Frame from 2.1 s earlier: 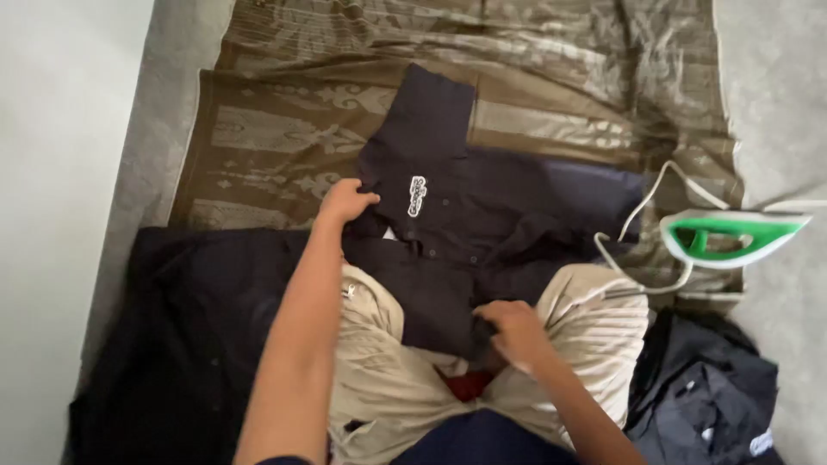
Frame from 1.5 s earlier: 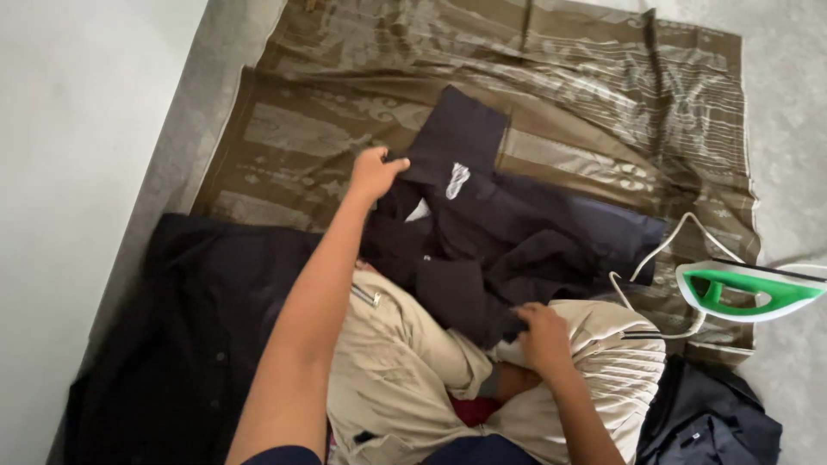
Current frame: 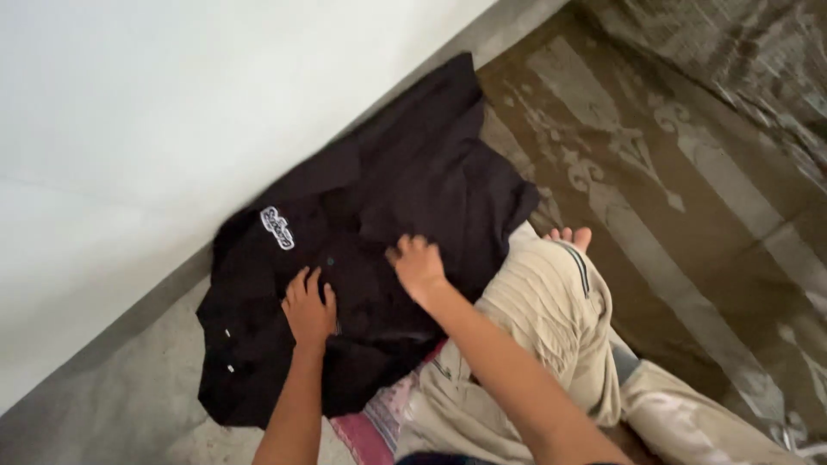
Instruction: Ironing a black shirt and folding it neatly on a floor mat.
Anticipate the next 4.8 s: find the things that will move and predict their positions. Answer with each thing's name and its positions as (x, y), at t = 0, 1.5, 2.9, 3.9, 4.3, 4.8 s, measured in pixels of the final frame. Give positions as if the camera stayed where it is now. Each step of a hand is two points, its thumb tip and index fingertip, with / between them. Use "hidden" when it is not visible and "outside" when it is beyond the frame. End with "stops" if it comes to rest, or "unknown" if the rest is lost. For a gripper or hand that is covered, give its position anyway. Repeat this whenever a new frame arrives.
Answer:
black button-up shirt with chest patches: (368, 245) (383, 214) (826, 351) stops
left hand: (326, 285)/(319, 269) (397, 252)/(389, 227) outside outside outside outside
right hand: (404, 264)/(392, 252) (445, 182)/(446, 175) outside outside outside outside

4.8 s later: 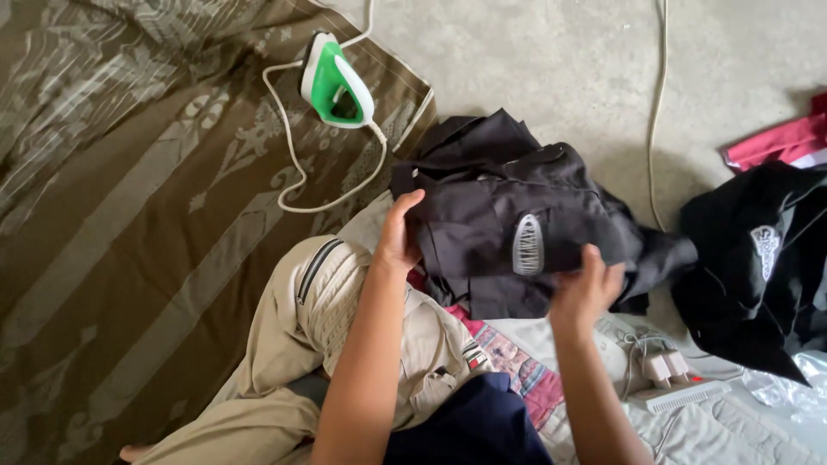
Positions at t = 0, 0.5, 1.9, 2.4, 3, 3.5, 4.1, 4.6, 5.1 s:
black shirt with white Glorius Solidarity lettering: (523, 232) (520, 229) (505, 202) (504, 225) (315, 274) outside (85, 287) (33, 306) (78, 290)
left hand: (430, 189)/(438, 189) (429, 207)/(421, 199) (424, 206)/(422, 191) (442, 228)/(425, 218) (181, 283)/(195, 254) outside (121, 364)/(144, 377) (8, 401)/(36, 411) (89, 377)/(111, 387)
right hand: (595, 237)/(602, 242) (556, 245)/(554, 245) (668, 164)/(618, 128) (574, 269)/(594, 256) (487, 191)/(482, 191) (53, 175)/(50, 168) (196, 272)/(201, 238) (210, 242)/(208, 233) (217, 167)/(250, 137)

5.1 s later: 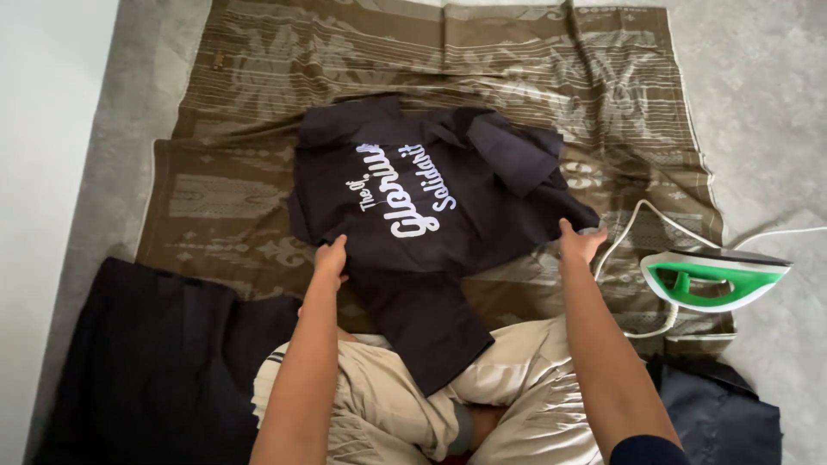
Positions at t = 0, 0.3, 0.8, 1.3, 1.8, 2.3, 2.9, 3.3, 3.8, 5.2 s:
black shirt with white Glorius Solidarity lettering: (433, 200) (433, 196) (431, 220) (436, 218) (432, 219) (431, 220) (425, 212) (430, 218) (425, 213) (439, 217)
left hand: (344, 235)/(330, 247) (332, 216)/(320, 222) (313, 238)/(296, 228) (401, 244)/(390, 219) (396, 242)/(383, 216) (392, 242)/(379, 217) (393, 242)/(380, 218) (395, 242)/(382, 218) (394, 242)/(380, 217) (290, 122)/(290, 127)
right hand: (560, 219)/(598, 227) (580, 216)/(581, 223) (554, 280)/(562, 287) (465, 229)/(471, 196) (499, 117)/(509, 95) (373, 119)/(380, 117) (420, 64)/(429, 35) (418, 103)/(427, 88) (387, 88)/(400, 91) (590, 121)/(601, 138)

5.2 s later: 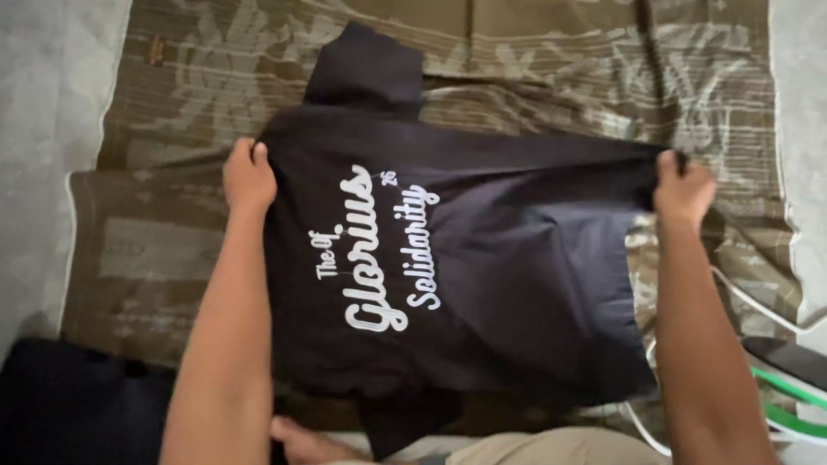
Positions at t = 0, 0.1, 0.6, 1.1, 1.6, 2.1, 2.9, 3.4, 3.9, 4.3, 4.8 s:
black shirt with white Glorius Solidarity lettering: (452, 252) (460, 245) (451, 229) (456, 247) (460, 274) (453, 226) (449, 226) (450, 236) (459, 244) (458, 251) (461, 218)
left hand: (261, 144)/(263, 147) (264, 120)/(265, 124) (281, 269)/(260, 283) (307, 344)/(276, 332) (317, 434)/(299, 396) (296, 343)/(278, 339) (261, 347)/(262, 341) (277, 338)/(257, 325) (292, 131)/(271, 119) (288, 111)/(284, 125) (308, 238)/(282, 214)
right hand: (660, 152)/(670, 173) (694, 138)/(700, 153) (466, 391)/(471, 355) (375, 457)/(377, 446) (493, 408)/(488, 391) (600, 363)/(621, 345) (665, 358)/(672, 360) (619, 347)/(650, 330) (636, 181)/(659, 177) (638, 158)/(647, 172) (533, 292)/(544, 262)

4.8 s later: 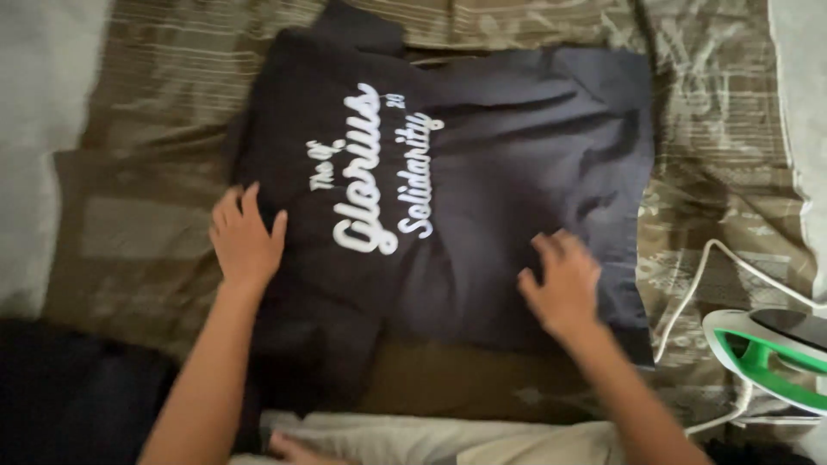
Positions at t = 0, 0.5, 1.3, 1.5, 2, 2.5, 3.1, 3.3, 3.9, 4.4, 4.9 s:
black shirt with white Glorius Solidarity lettering: (446, 194) (449, 203) (447, 207) (449, 194) (449, 194) (452, 185) (453, 171) (453, 171) (462, 182) (461, 188) (461, 197)
left hand: (283, 214)/(255, 189) (274, 324)/(264, 316) (270, 332)/(247, 318) (264, 286)/(246, 276) (295, 93)/(248, 76) (286, 60)/(274, 68) (320, 79)/(299, 56) (296, 169)/(262, 149) (294, 329)/(282, 325) (296, 337)/(283, 332) (333, 300)/(332, 280)
right hand: (523, 270)/(535, 238) (354, 359)/(370, 347) (442, 364)/(444, 357) (528, 303)/(532, 297) (626, 147)/(658, 143) (630, 115)/(640, 123) (614, 153)/(659, 131) (531, 258)/(543, 218) (555, 342)/(573, 307) (625, 313)/(633, 313) (551, 318)/(561, 296)

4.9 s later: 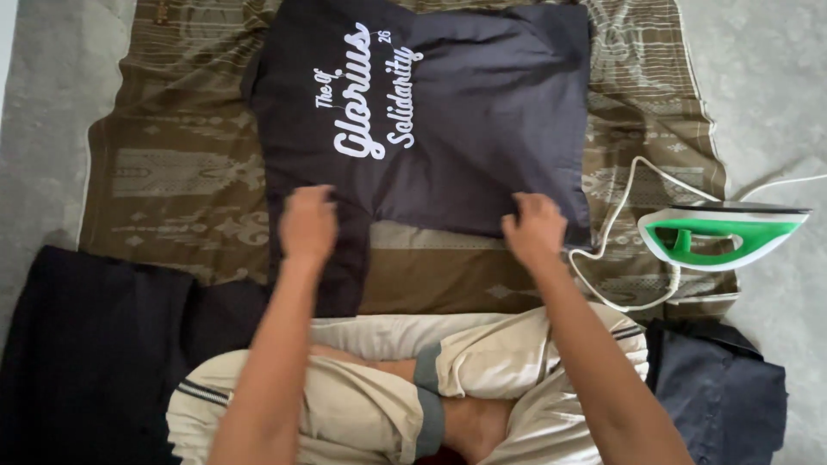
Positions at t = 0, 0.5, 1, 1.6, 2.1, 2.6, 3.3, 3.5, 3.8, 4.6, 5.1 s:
green and white corded iron: (717, 236) (717, 236) (717, 236) (717, 236) (717, 236) (717, 236) (692, 213) (641, 189) (524, 201) (522, 186) (552, 203)
left hand: (328, 209)/(326, 193) (383, 205)/(371, 188) (381, 201)/(370, 184) (383, 204)/(370, 184) (400, 214)/(372, 179) (484, 249)/(487, 215) (477, 231)/(470, 202) (436, 233)/(426, 207) (427, 242)/(420, 220) stops
right hand: (510, 219)/(516, 200) (437, 171)/(439, 145) (449, 140)/(458, 108) (446, 154)/(454, 124) (498, 186)/(520, 159) (600, 235)/(594, 233) (709, 228)/(722, 228) (649, 195)/(672, 181) (505, 198)/(521, 186) (497, 179)/(520, 173) (523, 196)/(548, 186)

